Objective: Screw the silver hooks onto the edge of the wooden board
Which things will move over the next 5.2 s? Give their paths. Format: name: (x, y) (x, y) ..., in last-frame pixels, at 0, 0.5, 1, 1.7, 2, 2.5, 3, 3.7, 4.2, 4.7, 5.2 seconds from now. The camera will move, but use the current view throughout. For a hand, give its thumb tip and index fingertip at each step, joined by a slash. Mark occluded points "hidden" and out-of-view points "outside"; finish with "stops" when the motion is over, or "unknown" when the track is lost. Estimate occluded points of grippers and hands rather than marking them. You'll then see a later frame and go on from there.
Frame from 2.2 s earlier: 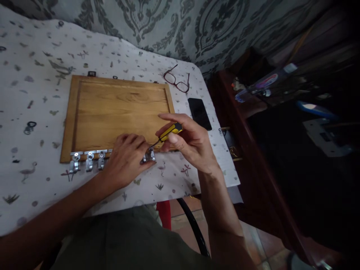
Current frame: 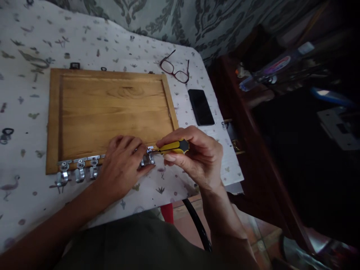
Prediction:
yellow and black screwdriver: (172, 148) (173, 150) (170, 148) (166, 146) (169, 144) (169, 145) (169, 147) (168, 150) (172, 148) (182, 148) (173, 145)

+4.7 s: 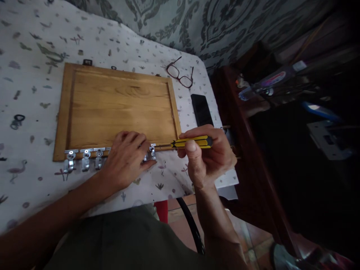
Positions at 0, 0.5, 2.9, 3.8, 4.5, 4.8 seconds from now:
yellow and black screwdriver: (187, 143) (179, 140) (180, 146) (186, 148) (175, 143) (172, 139)
right hand: (181, 143)/(178, 138) (173, 138)/(174, 137) (169, 152)/(171, 142) (175, 147)/(175, 141) (166, 142)/(169, 140) (164, 144)/(164, 131)

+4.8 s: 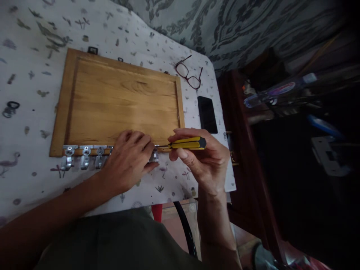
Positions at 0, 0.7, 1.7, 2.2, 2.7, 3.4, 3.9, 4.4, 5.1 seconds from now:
yellow and black screwdriver: (183, 144) (182, 145) (184, 146) (201, 156) (190, 151) (183, 150) (183, 150) (197, 155) (189, 154)
right hand: (173, 149)/(175, 135) (166, 144)/(173, 145) (172, 148)/(173, 144) (206, 158)/(197, 149) (187, 152)/(182, 145) (175, 155)/(174, 139) (171, 150)/(177, 146) (187, 154)/(190, 147) (179, 154)/(183, 145)

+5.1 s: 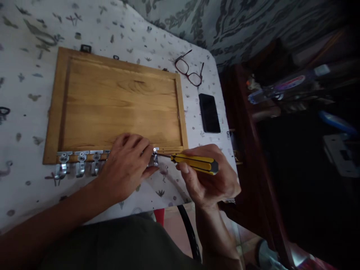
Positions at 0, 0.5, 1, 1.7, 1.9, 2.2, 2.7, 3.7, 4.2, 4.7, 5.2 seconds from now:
yellow and black screwdriver: (190, 161) (192, 151) (182, 156) (230, 160) (210, 164) (206, 162) (199, 160) (186, 161) (196, 169) (202, 169) (207, 169)
right hand: (179, 160)/(183, 152) (178, 154)/(177, 143) (171, 156)/(172, 152) (214, 161)/(212, 151) (195, 162)/(201, 156) (191, 161)/(198, 151) (183, 160)/(185, 151) (166, 156)/(173, 155) (175, 161)/(181, 159) unknown

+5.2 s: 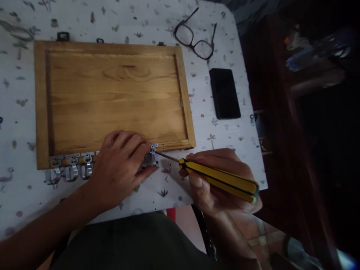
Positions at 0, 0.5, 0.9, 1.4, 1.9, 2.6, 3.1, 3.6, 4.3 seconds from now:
yellow and black screwdriver: (210, 175) (196, 175) (183, 180) (190, 166) (179, 172) (186, 166) (180, 175) (224, 175) (215, 177)
right hand: (182, 171)/(188, 158) (175, 167)/(177, 156) (171, 175)/(159, 163) (170, 164)/(167, 151) (163, 163)/(164, 152) (162, 178)/(157, 159) (156, 174)/(148, 161) (185, 171)/(187, 157) (185, 174)/(183, 160)

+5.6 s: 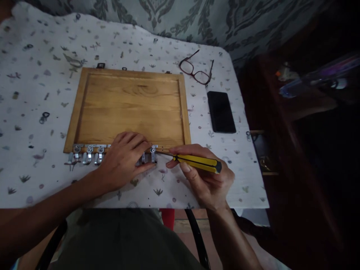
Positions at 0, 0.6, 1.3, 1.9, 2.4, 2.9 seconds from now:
yellow and black screwdriver: (191, 160) (181, 158) (169, 152) (169, 155) (200, 158) (203, 171)
right hand: (177, 165)/(175, 150) (168, 161)/(163, 149) (154, 153)/(150, 146) (153, 152)/(157, 146) (190, 154)/(186, 149) (186, 168)/(189, 160)

